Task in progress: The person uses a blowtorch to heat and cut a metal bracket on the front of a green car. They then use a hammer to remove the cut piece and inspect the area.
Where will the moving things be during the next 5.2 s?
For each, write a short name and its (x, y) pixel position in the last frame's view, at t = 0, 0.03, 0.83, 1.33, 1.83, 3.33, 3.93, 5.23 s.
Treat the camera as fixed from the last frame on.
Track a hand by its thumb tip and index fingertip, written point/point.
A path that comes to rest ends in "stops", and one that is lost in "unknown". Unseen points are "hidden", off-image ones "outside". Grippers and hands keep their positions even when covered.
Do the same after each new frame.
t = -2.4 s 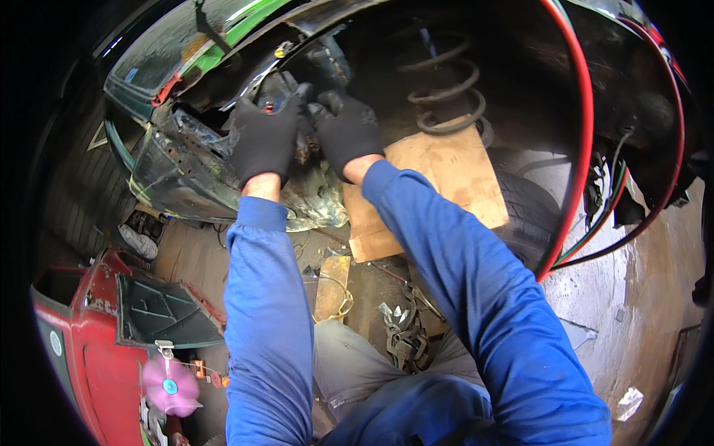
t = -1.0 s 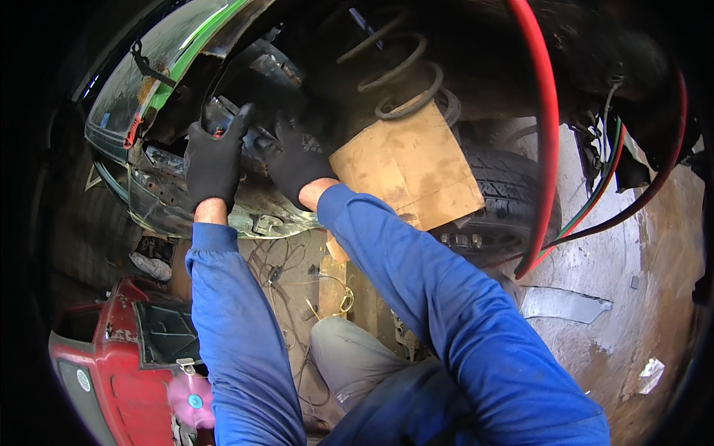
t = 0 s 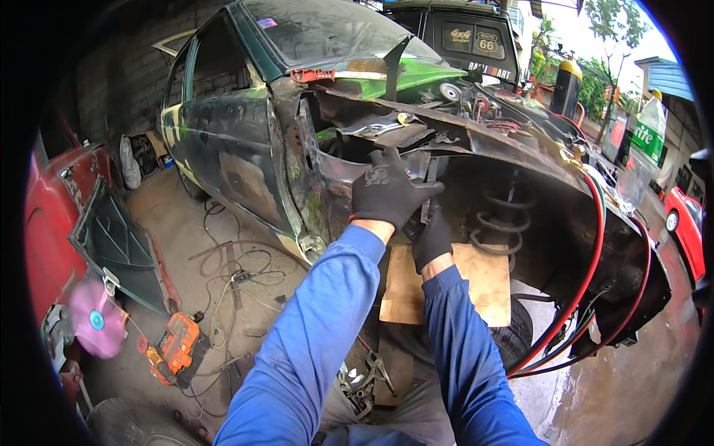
left hand: (438, 189)/(384, 147) (438, 189)/(384, 148) (433, 187)/(382, 144) (429, 186)/(383, 137) (424, 183)/(381, 138) (416, 178)/(377, 137) (429, 187)/(384, 142) (433, 185)/(392, 139)
right hand: (434, 196)/(417, 195) (435, 195)/(418, 195) (416, 196)/(408, 201) (409, 182)/(401, 185) (411, 179)/(403, 184) (365, 431)/(352, 410) (363, 406)/(360, 392) (480, 343)/(513, 318)

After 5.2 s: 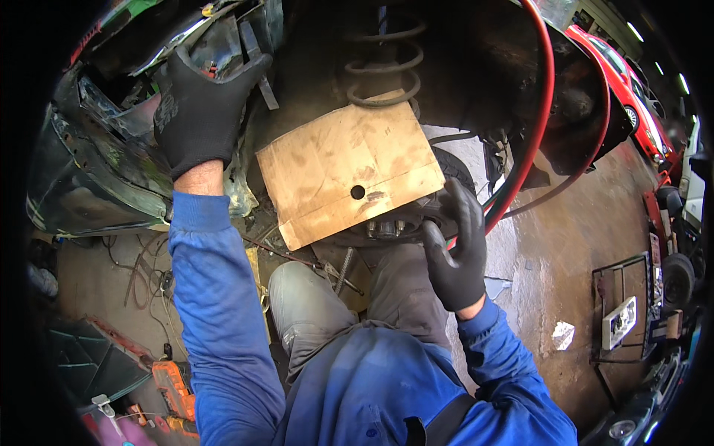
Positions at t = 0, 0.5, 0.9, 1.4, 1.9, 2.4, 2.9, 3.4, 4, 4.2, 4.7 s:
brown cardboard sheet with a hole: (350, 171) (350, 171) (342, 169) (334, 184) (283, 274) hidden hidden hidden hidden hidden hidden
handheld work light: hidden hidden hidden hidden (324, 181) (306, 196) (314, 175) (387, 138) (433, 128) (425, 127) hidden
right hand: (425, 227)/(452, 181) (406, 194)/(438, 148) (374, 237)/(365, 180) (383, 232)/(345, 201) (266, 323)/(243, 318) (339, 213)/(311, 169) (352, 170)/(330, 147) (434, 151)/(425, 119) (459, 142)/(462, 136) (447, 139)/(448, 133) (409, 151)/(404, 141)

